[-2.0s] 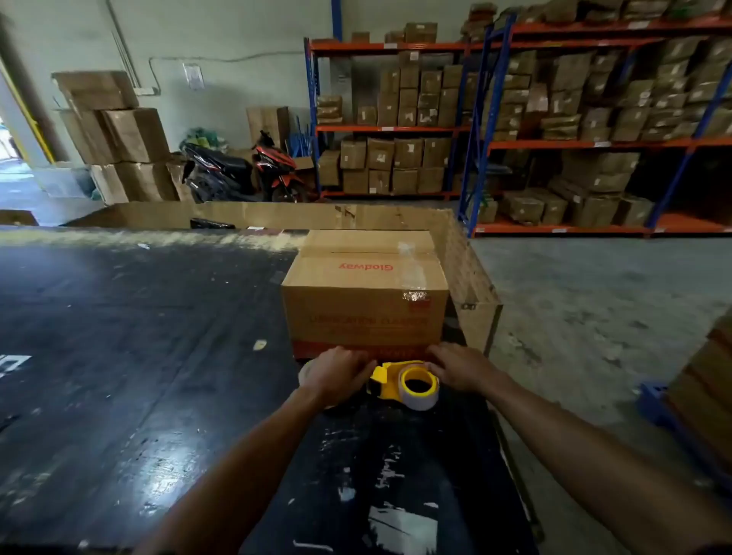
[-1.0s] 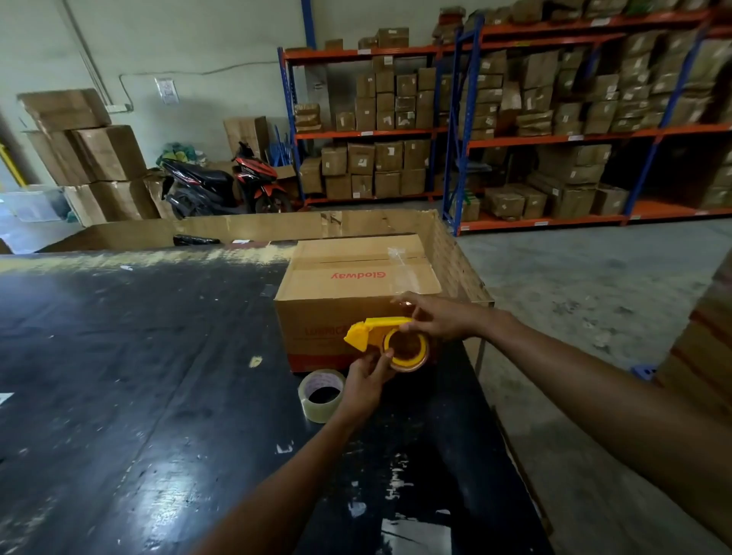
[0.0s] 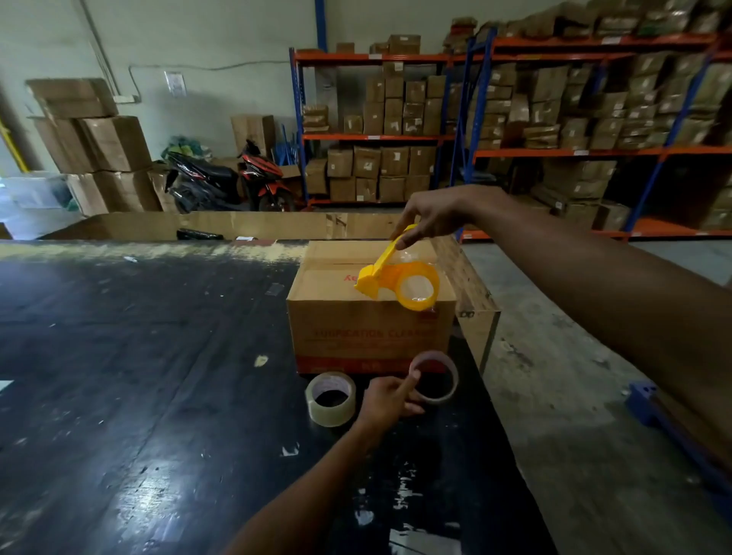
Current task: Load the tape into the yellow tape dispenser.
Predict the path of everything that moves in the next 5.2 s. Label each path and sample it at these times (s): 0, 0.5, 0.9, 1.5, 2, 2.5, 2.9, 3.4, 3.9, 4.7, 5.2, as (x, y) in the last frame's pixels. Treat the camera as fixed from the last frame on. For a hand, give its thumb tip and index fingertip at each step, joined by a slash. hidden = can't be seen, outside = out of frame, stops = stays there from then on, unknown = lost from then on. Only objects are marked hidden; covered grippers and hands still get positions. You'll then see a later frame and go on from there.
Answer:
yellow tape dispenser: (398, 280) (402, 276) (401, 277) (377, 282) (381, 276) (375, 265) (378, 253) (363, 245) (372, 242) (386, 261) (389, 259)
empty white tape core: (433, 377) (422, 400) stops
clear tape roll: (331, 399) (331, 399) (331, 399) (332, 397) (366, 349) (392, 275) (392, 264) (375, 260) (387, 260) (409, 276) (411, 278)
left hand: (418, 373)/(418, 394) (411, 390)/(397, 416) (413, 387)/(397, 408) (353, 413)/(309, 376) (385, 378)/(345, 330) (418, 298)/(360, 260) (417, 288)/(361, 253) (399, 285)/(345, 246) (411, 284)/(354, 245) (370, 284)/(368, 273) (367, 282)/(364, 276)
right hand: (395, 245)/(391, 240) (402, 239)/(395, 235) (401, 242)/(394, 236) (377, 246)/(372, 239) (376, 237)/(367, 236) (383, 224)/(373, 224) (394, 214)/(382, 212) (389, 202)/(377, 202) (386, 250)/(380, 236) (401, 261)/(390, 251) (402, 267)/(389, 258)

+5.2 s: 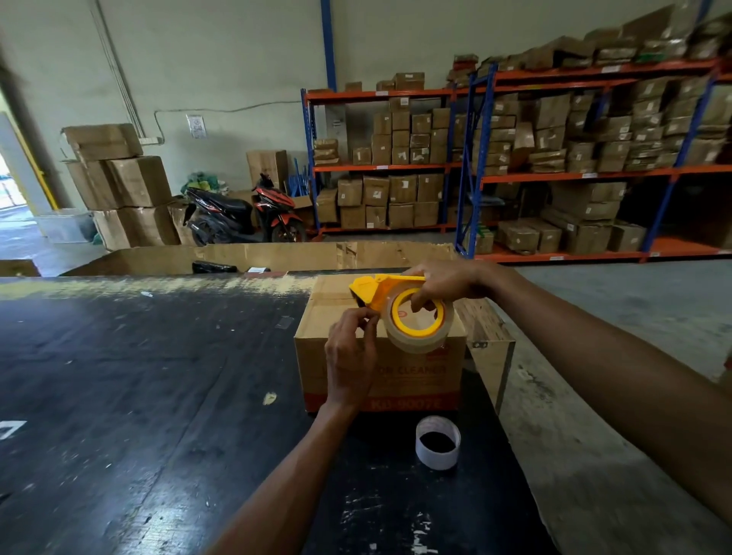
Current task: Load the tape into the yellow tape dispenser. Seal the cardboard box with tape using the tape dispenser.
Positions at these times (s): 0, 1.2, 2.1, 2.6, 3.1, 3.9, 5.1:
yellow tape dispenser: (395, 298) (428, 291) (431, 315) (417, 308) (416, 293) (414, 300) (416, 305)
clear tape roll: (417, 317) (451, 309) (450, 350) (432, 344) (434, 317) stops
left hand: (373, 321)/(371, 315) (388, 298)/(396, 301) (401, 281)/(404, 291) (410, 274)/(413, 282) (420, 275)/(417, 281) (412, 280)/(406, 276) (408, 298)/(412, 281)
right hand: (409, 306)/(395, 296) (440, 297)/(423, 258) (422, 313)/(435, 278) (410, 305)/(429, 306) (410, 289)/(429, 288) stops

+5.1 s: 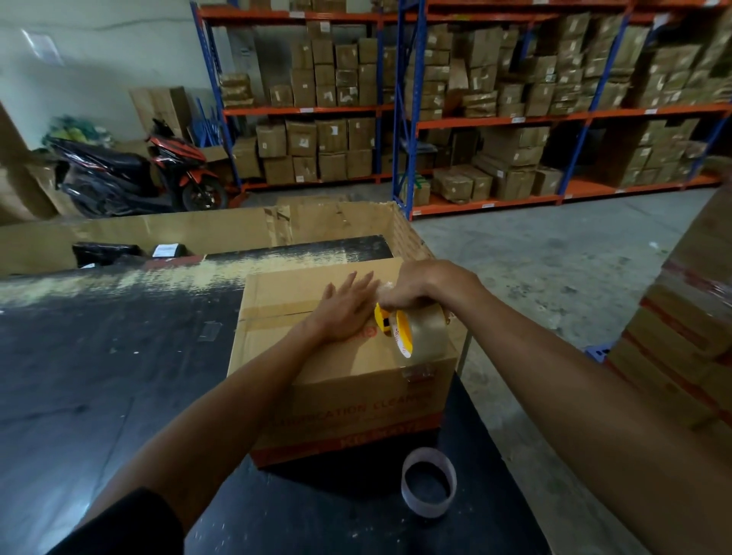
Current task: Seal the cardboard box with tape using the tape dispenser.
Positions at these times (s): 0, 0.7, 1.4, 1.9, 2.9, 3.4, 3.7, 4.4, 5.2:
yellow tape dispenser: (392, 325) (399, 340) (402, 357) (413, 383) (421, 410) (392, 451) (358, 484) (307, 507) (303, 506)
clear tape roll: (420, 333) (428, 352) (431, 368) (446, 398) (448, 426) (421, 468) (384, 493) (329, 516) (327, 517)
left hand: (373, 303)/(375, 277) (379, 307)/(384, 291) (389, 320)/(390, 296) (401, 331)/(400, 302) (404, 328)/(401, 301) (377, 318)/(376, 299) (309, 334)/(303, 319) (300, 349)/(287, 321) (300, 353)/(286, 324)
right hand: (381, 303)/(402, 292) (387, 318)/(414, 303) (393, 331)/(414, 314) (404, 353)/(423, 342) (422, 384)/(440, 388) (399, 441)/(407, 438) (363, 467)/(359, 459) (302, 493)/(302, 480) (308, 485)/(321, 464)

